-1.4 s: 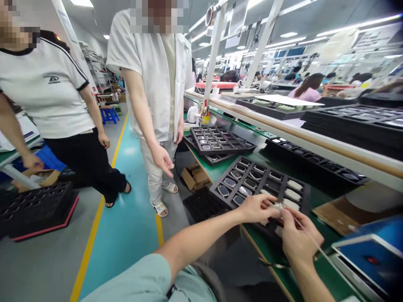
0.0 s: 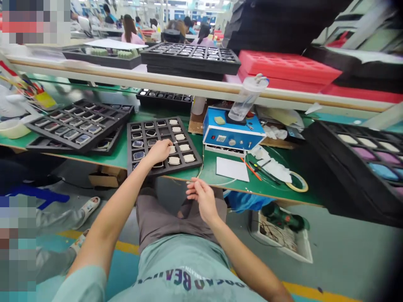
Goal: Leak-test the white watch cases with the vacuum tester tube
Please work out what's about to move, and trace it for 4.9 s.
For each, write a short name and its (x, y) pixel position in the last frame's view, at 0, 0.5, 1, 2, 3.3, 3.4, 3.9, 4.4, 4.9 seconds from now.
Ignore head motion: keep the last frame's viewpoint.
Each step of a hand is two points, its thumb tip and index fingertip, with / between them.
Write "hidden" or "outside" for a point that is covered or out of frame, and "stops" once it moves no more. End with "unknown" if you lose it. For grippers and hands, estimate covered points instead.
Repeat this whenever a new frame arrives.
clear vacuum tester tube: (224, 184) (220, 176) hidden hidden (199, 168) (205, 169) (217, 163) (222, 148) (221, 149)
white watch case: (172, 149) (171, 146) (171, 146) (171, 146) (171, 146) (171, 146) (175, 148) (174, 132) (178, 132)
left hand: (169, 147)/(173, 146) (164, 159)/(166, 154) (162, 150)/(158, 142) (179, 149)/(182, 147) (165, 144)/(168, 140) (169, 147)/(169, 143) (174, 153)/(174, 147) (177, 139)/(171, 139) (182, 141)/(174, 139)
right hand: (196, 180)/(192, 179) (193, 183)/(191, 183) (176, 142)/(174, 140) (187, 148)/(190, 147) (187, 145)/(187, 142) (216, 158)/(225, 151) (209, 162)/(207, 164) (197, 132)/(193, 133) (196, 137)/(192, 136)

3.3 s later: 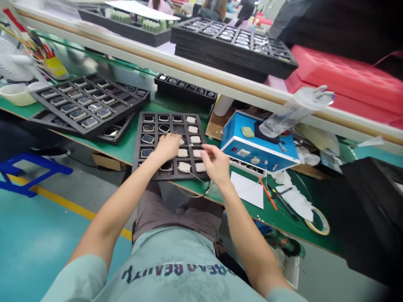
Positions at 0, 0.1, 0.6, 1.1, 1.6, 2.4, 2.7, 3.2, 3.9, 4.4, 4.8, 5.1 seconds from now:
clear vacuum tester tube: (211, 182) (219, 187) (238, 187) (248, 169) (245, 169) (245, 164) (243, 162) (244, 162) stops
white watch case: (182, 153) (182, 153) (189, 154) (194, 139) (198, 140) (207, 138) (206, 138) (206, 138) (208, 138) stops
left hand: (177, 144)/(180, 139) (181, 148)/(181, 144) (185, 156)/(186, 149) (193, 144)/(185, 141) (198, 147)/(189, 142) (202, 151)/(197, 142) stops
right hand: (203, 153)/(203, 149) (236, 179)/(248, 172) (229, 184)/(224, 183) (221, 143)/(214, 142) (217, 146)/(211, 144) (214, 147)/(207, 145) (213, 147)/(207, 146) unknown

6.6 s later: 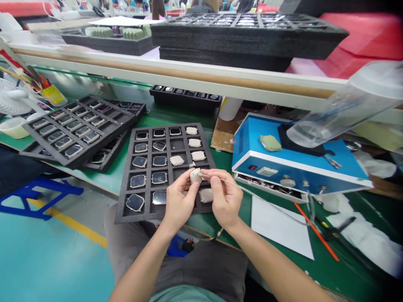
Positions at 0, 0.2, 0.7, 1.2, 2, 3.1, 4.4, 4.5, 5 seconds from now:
clear vacuum tester tube: (268, 202) (274, 201) (279, 201) (282, 200) (280, 217) (267, 228) (267, 228) (267, 228) (308, 288)
white watch case: (196, 176) (197, 174) (198, 171) (198, 170) (189, 174) (187, 178) stops
white watch case: (177, 160) (177, 160) (177, 160) (177, 160) (177, 160) (198, 154) (194, 159) (194, 162) (191, 158)
small metal plug: (192, 164) (192, 164) (192, 164) (192, 164) (192, 164) (208, 155) hidden hidden hidden
left hand: (201, 182)/(198, 169) (201, 180)/(198, 168) (204, 179)/(196, 166) (203, 177)/(195, 164) (185, 175)/(187, 169) (206, 155)/(196, 148) (198, 156)/(196, 160) (198, 155)/(197, 161) (208, 161)/(194, 160)
right hand: (215, 178)/(207, 177) (216, 176)/(207, 175) (216, 173)/(207, 171) (216, 172)/(207, 169) (219, 165)/(215, 160) (211, 152)/(210, 152) (195, 165)/(195, 158) (193, 163)/(196, 155) (270, 256)/(240, 257)

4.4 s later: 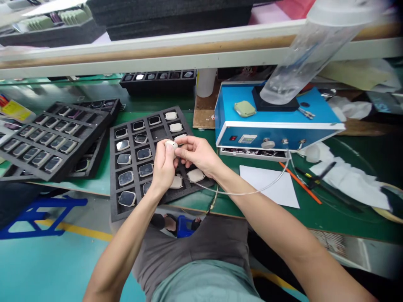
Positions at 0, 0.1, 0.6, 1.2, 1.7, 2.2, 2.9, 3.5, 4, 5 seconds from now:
clear vacuum tester tube: (242, 194) (242, 194) (284, 235) (239, 186) (245, 172) (240, 172) (237, 170) (253, 163) (255, 161) (257, 159)
white watch case: (171, 147) (171, 149) (164, 146) (170, 158) (179, 156) (178, 157) (178, 157) (178, 153) (178, 154) (183, 148)
left hand: (173, 143)/(174, 147) (173, 142)/(175, 147) (179, 146)/(169, 148) (174, 160)/(170, 151) (182, 163)/(176, 151) (182, 163)/(176, 152) (182, 163)/(176, 152) (181, 160)/(173, 149) (185, 161)/(176, 147) (188, 156)/(181, 142)
right hand: (170, 152)/(173, 145) (168, 151)/(173, 143) (255, 217)/(228, 225) (188, 154)/(190, 153) (193, 155)/(192, 155) (192, 156)/(191, 155) (192, 157)/(191, 155) (190, 149)/(188, 149) (191, 147)/(188, 148) (199, 142)/(195, 144)

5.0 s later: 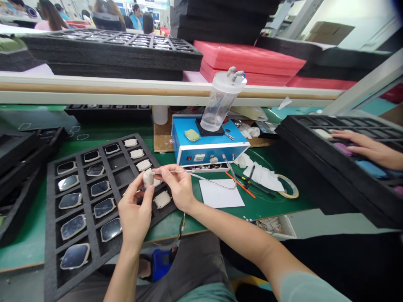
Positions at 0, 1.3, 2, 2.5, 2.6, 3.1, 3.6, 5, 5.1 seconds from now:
clear vacuum tester tube: (208, 180) (204, 215) (208, 208) (206, 199) (209, 198) (201, 195) (206, 204) (207, 217) (207, 217)
white watch case: (133, 201) (133, 201) (133, 201) (133, 201) (133, 201) (133, 201) (133, 201) (133, 188) (133, 189)
white watch case: (149, 178) (121, 193) (132, 184) (133, 176) (113, 171) (99, 178) (104, 177) (111, 179) (111, 179)
small metal plug: hidden hidden (144, 174) (145, 170) (154, 172) (139, 179) (143, 179) (141, 181) (141, 182)
left hand: (154, 185)/(145, 172) (124, 196)/(117, 187) (137, 184)/(130, 172) (136, 179)/(127, 169) (121, 175)/(111, 167) (103, 179)/(96, 172) (108, 180)/(104, 171) (140, 184)/(134, 180) (140, 185)/(134, 180)
right hand: (162, 171)/(160, 172) (153, 203)/(139, 195) (142, 182)/(141, 184) (149, 176)/(150, 178) (152, 174)/(153, 176) (147, 178)/(147, 185) (148, 179)/(147, 183) (141, 184)/(139, 188) (142, 184)/(140, 188)

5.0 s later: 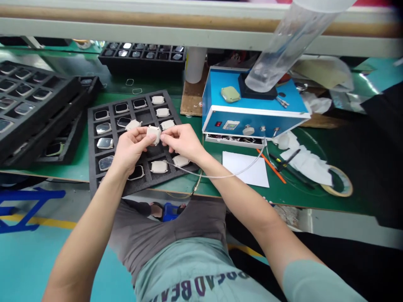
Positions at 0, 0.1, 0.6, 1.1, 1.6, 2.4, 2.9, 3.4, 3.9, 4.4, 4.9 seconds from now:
clear vacuum tester tube: (224, 176) (224, 176) (224, 176) (224, 176) (224, 176) (224, 176) (224, 176) (224, 176) (224, 176) (258, 219) (214, 188)
white watch case: (153, 135) (154, 136) (140, 128) (156, 148) stops
white watch case: (133, 125) (133, 125) (133, 125) (133, 125) (137, 120) (152, 131) (150, 134) (148, 136) (148, 136) (125, 139) (141, 139)
small metal plug: (161, 135) (161, 136) (170, 132) (172, 130) (167, 131) (161, 136) (161, 139) hidden hidden hidden hidden
left hand: (160, 136)/(155, 133) (160, 136)/(155, 133) (151, 133)/(143, 133) (154, 142)/(149, 141) (144, 127)/(137, 119) (161, 135)/(150, 129) (159, 137)/(154, 126) (155, 137)/(154, 129) (154, 136)/(154, 131) (148, 137)/(141, 136) (146, 140)/(145, 131)
right hand: (161, 138)/(159, 142) (162, 138)/(160, 142) (171, 134)/(171, 138) (173, 130)/(173, 134) (170, 131)/(169, 136) (166, 137)/(164, 140) (164, 139)/(163, 142) (155, 141)/(155, 142) (149, 141)/(154, 135) (235, 196)/(219, 206) (179, 194)/(172, 201)

